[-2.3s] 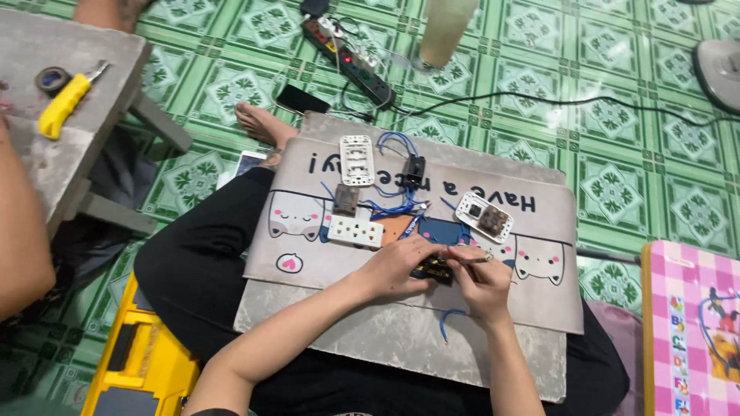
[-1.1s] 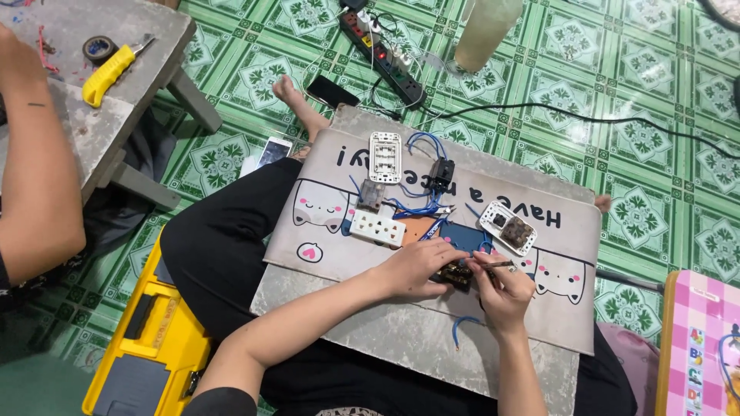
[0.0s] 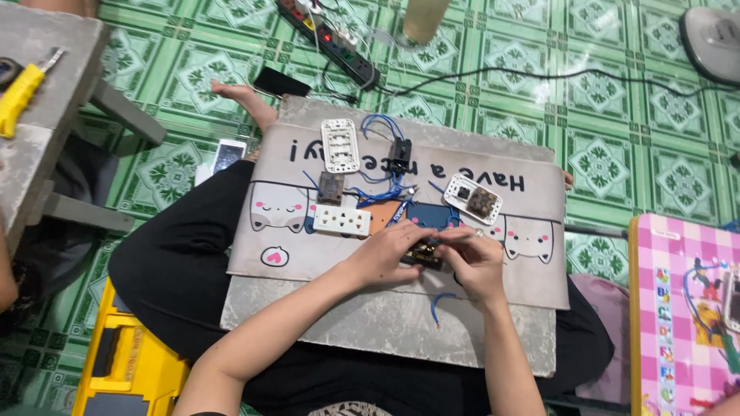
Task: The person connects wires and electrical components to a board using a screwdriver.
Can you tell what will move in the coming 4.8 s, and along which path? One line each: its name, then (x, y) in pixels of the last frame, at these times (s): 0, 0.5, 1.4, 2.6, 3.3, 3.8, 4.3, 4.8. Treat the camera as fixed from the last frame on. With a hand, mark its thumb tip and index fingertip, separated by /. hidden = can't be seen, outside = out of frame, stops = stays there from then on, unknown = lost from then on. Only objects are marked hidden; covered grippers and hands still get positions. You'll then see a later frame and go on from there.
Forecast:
thin metal screwdriver: (457, 239) (459, 235) (454, 233) (508, 225) (505, 226) (457, 238) stops
right hand: (436, 243)/(438, 239) (440, 239)/(442, 238) (434, 239)/(441, 232) (480, 227)/(485, 218) (479, 228)/(483, 219) (439, 240)/(442, 235) stops

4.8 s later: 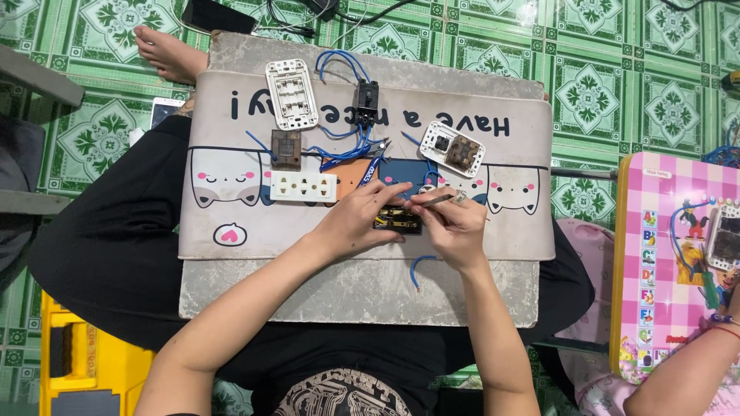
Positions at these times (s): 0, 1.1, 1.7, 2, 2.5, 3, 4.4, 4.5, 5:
thin metal screwdriver: (434, 201) (429, 194) (434, 203) (430, 210) (434, 202) (431, 199) (444, 203) (444, 201) (449, 196)
right hand: (413, 202)/(410, 200) (418, 202)/(411, 189) (417, 204)/(409, 196) (410, 208)/(412, 207) (411, 202)/(417, 203) (414, 203)/(406, 189) (429, 209)/(416, 187) (420, 207)/(416, 179) (426, 201)/(439, 178)

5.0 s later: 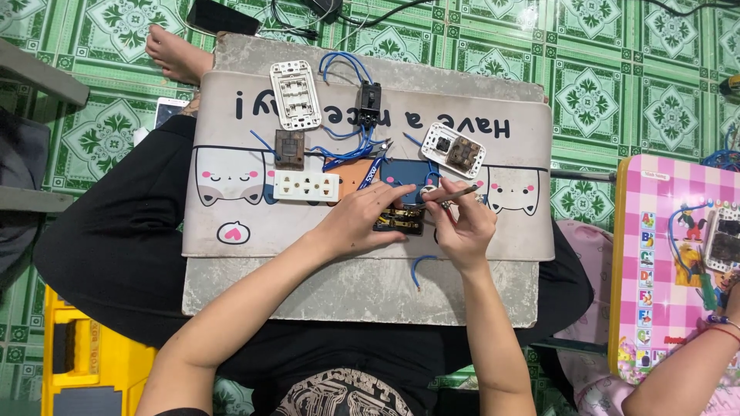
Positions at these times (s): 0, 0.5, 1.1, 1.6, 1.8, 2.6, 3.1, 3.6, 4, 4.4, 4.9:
thin metal screwdriver: (452, 195) (469, 193) (479, 192) (460, 191) (450, 195) (436, 200) (429, 212) stops
left hand: (404, 235)/(414, 189) (407, 219)/(414, 203) (404, 220)/(410, 205) (399, 208)/(405, 205) (400, 208)/(407, 203) (401, 224)/(399, 219) stops
right hand: (429, 201)/(442, 177) (438, 202)/(458, 176) (442, 199)/(464, 180) (429, 204)/(446, 182) (423, 205)/(438, 184) (414, 210)/(423, 193) (408, 213)/(416, 208) (404, 217)/(414, 213) (412, 219)/(411, 214) (410, 218)/(415, 213) (411, 219)/(418, 214)

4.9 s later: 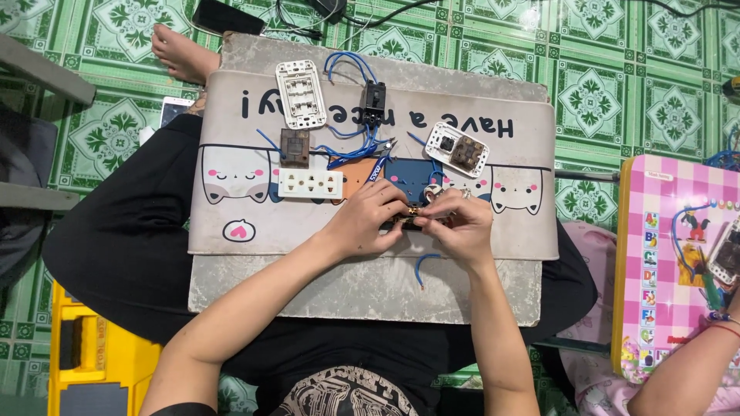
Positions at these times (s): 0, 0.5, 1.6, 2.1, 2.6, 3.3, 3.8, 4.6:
thin metal screwdriver: (436, 215) (432, 214) (443, 214) (443, 211) (439, 212) (427, 218) (432, 215) (458, 213)
left hand: (400, 222)/(403, 217) (400, 223)/(402, 217) (423, 229)/(418, 215) (415, 222)/(412, 222) (413, 220)/(417, 220) (415, 221)/(408, 225) (420, 223)/(408, 224) (419, 227)/(422, 217)
right hand: (415, 218)/(421, 212) (416, 217)/(418, 210) (429, 219)/(431, 217) (418, 216)/(419, 211) (422, 215)/(427, 211) (416, 218)/(416, 215) (424, 219)/(425, 208) (435, 214)/(443, 210)

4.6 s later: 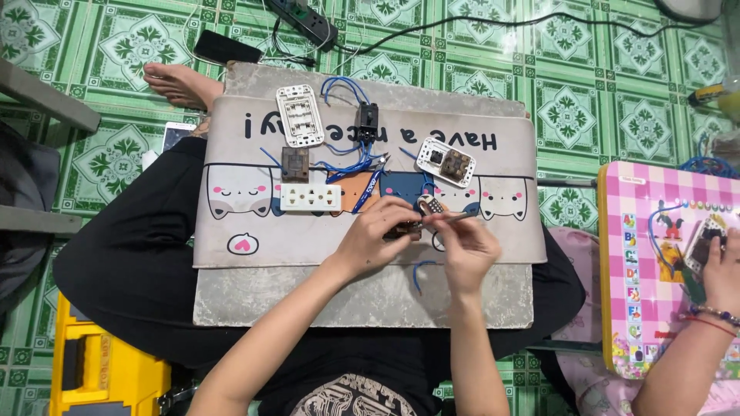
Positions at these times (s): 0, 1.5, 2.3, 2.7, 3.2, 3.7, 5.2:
black socket base with brass contacts: (401, 230) (395, 223) (391, 236) (378, 248) stops
thin metal screwdriver: (452, 217) (525, 158) (513, 190) (502, 198) (446, 226) hidden (463, 173)
American flag lighter: (437, 214) (437, 214) (437, 214) (437, 214) (443, 219) (501, 214) (426, 237)
white three-outlet socket cover: (311, 198) (311, 198) (311, 198) (311, 198) (311, 198) (308, 199) (318, 222)
left hand: (417, 232)/(419, 222) (306, 155)/(313, 148) (386, 250)/(404, 213) (370, 266)/(377, 230) (354, 262)/(351, 228) (310, 217)/(316, 191) (350, 179)/(349, 160)
right hand: (431, 219)/(438, 215) (524, 170)/(522, 161) (514, 197)/(515, 189) (507, 200)/(501, 195) (446, 242)/(458, 233) (498, 240)/(502, 243) (449, 187)/(466, 154)

